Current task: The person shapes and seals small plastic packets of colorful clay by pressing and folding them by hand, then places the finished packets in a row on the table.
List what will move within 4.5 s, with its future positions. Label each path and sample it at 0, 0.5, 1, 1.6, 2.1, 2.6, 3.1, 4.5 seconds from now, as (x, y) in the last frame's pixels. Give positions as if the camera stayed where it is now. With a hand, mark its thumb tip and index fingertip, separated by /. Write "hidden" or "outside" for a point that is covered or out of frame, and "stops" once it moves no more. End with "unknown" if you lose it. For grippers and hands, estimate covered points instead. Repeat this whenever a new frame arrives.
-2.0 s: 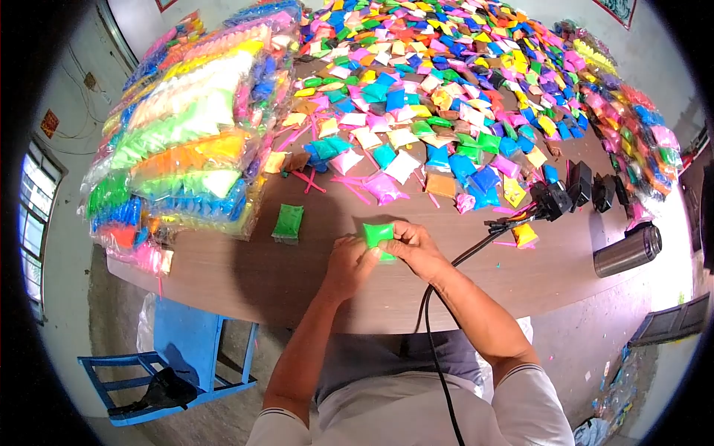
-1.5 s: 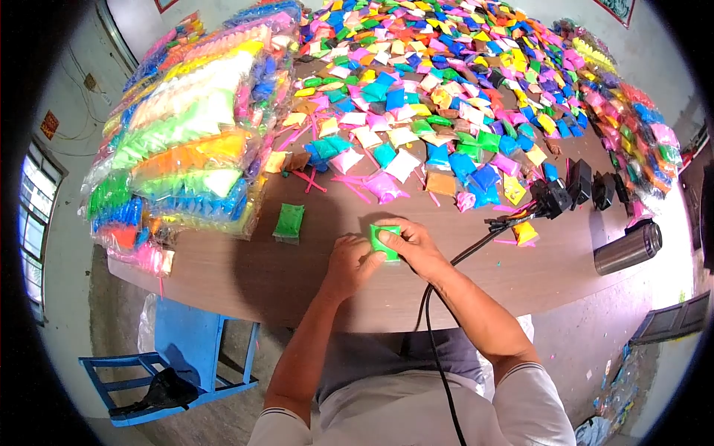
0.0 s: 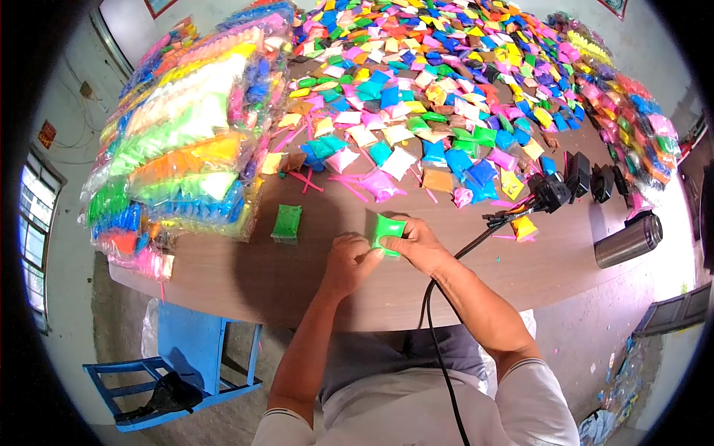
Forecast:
left hand: (379, 252)/(364, 260) (376, 251)/(367, 257) (380, 253)/(365, 259) (381, 254)/(364, 259) (365, 241)/(367, 257) (369, 244)/(368, 260) stops
right hand: (382, 243)/(378, 237) (383, 245)/(379, 238) (382, 244)/(378, 236) (381, 243)/(378, 240) (388, 240)/(381, 232) (384, 248)/(373, 234) (392, 237)/(384, 221) (381, 247)/(377, 222)

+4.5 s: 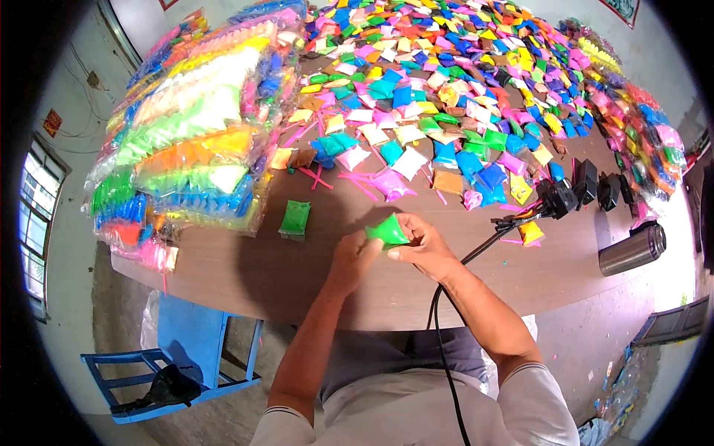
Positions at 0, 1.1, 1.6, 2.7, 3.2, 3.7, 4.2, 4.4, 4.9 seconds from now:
left hand: (380, 242)/(377, 247) (388, 248)/(385, 249) (386, 247)/(381, 250) (382, 246)/(381, 246) (388, 252)/(381, 252) (392, 256)/(379, 254) (390, 251)/(380, 254) (381, 246)/(377, 252) (386, 251)/(378, 255)
right hand: (392, 247)/(388, 222) (402, 221)/(391, 221) (394, 235)/(389, 229) (396, 234)/(389, 230) (398, 237)/(390, 229) (396, 232)/(390, 228) (391, 239)/(388, 234) stops

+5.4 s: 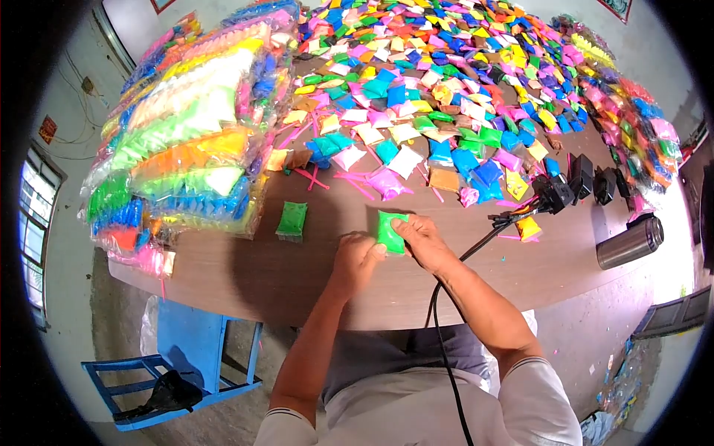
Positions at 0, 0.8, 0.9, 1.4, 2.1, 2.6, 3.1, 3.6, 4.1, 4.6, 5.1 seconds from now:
green clay packet: (392, 232) (389, 230) (389, 229) (393, 232) (390, 230) (392, 233) (387, 230) (405, 215) (316, 219) stops
left hand: (384, 248)/(376, 257) (381, 246)/(379, 257) (381, 246)/(377, 257) (386, 250)/(375, 259) (387, 251)/(378, 259) (388, 254)/(379, 260) (384, 251)/(377, 261) (388, 253)/(377, 260) (384, 259)/(377, 258) (383, 261)/(379, 237) (385, 261)/(378, 238)
right hand: (395, 218)/(395, 239) (407, 229)/(386, 230) (408, 226)/(382, 228) (394, 235)/(386, 225) (393, 228)/(384, 224) (388, 231)/(383, 233) (388, 240)/(384, 238) (405, 213)/(405, 201) (314, 220)/(320, 204) (315, 225)/(308, 200) (301, 228)/(295, 202)

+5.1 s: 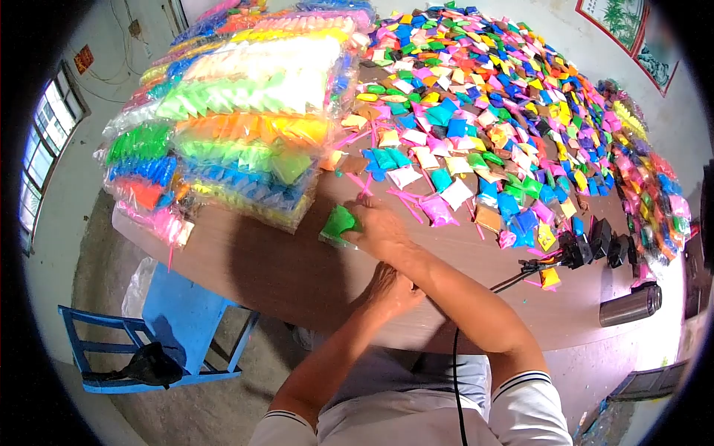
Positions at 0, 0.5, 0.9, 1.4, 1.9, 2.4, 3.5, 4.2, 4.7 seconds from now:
green clay packet: (476, 161) (476, 161) (476, 161) (478, 161) (480, 158) (420, 255) (430, 258) stops
left hand: (424, 285)/(422, 261) (424, 285)/(421, 263) (430, 280)/(425, 277) (433, 278)/(425, 279) (434, 278)/(424, 279) (428, 270)/(422, 273) (429, 270)/(418, 275) (427, 271)/(417, 279) (428, 275)/(420, 281)
right hand: (349, 235)/(348, 207) (346, 234)/(349, 215) (388, 200)/(386, 193) (494, 166)/(495, 155) (492, 160)/(489, 168) (441, 267)/(443, 259) (439, 269)/(432, 263) (441, 261)/(434, 262) (453, 255)/(439, 262)

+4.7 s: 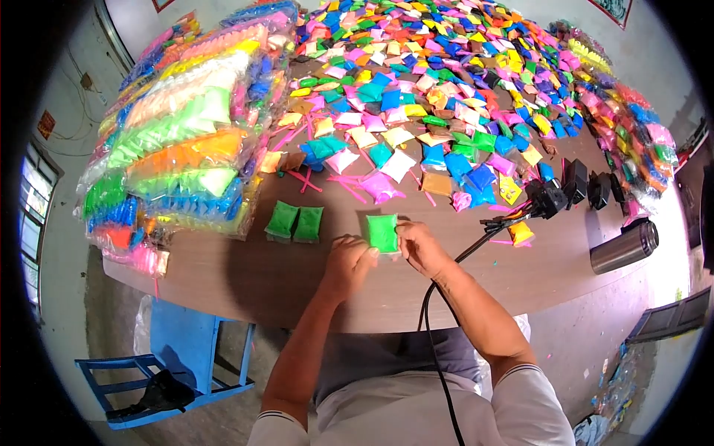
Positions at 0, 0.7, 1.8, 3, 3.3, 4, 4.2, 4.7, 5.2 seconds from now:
green clay packet: (383, 233) (388, 236) (386, 236) (304, 219) (300, 220) (307, 219) stops
green clay packet: (463, 138) (463, 138) (463, 138) (463, 138) (463, 138) (463, 138) (463, 138) (475, 133) (378, 224)
right hand: (396, 230)/(384, 239) (386, 237)/(382, 236) (382, 248)/(380, 247) (302, 215)/(301, 195) (304, 223)/(304, 201) (341, 195)/(343, 187) (430, 157)/(433, 149) (478, 132)/(478, 133) (393, 230)/(390, 228)

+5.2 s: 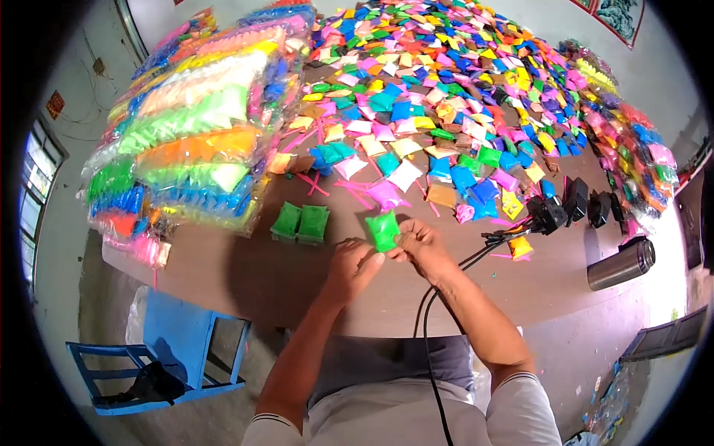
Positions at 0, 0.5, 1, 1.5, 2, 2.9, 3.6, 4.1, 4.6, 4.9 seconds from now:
green clay packet: (383, 231) (387, 248) (386, 247) (388, 248) stops
right hand: (398, 237)/(395, 235) (390, 247)/(387, 247) (398, 235)/(387, 238) (400, 235)/(393, 231) (395, 241)/(390, 234) (396, 238)/(390, 229) (406, 230)/(400, 229) (393, 245)/(400, 224) (390, 250)/(388, 246) (393, 242)/(389, 240)

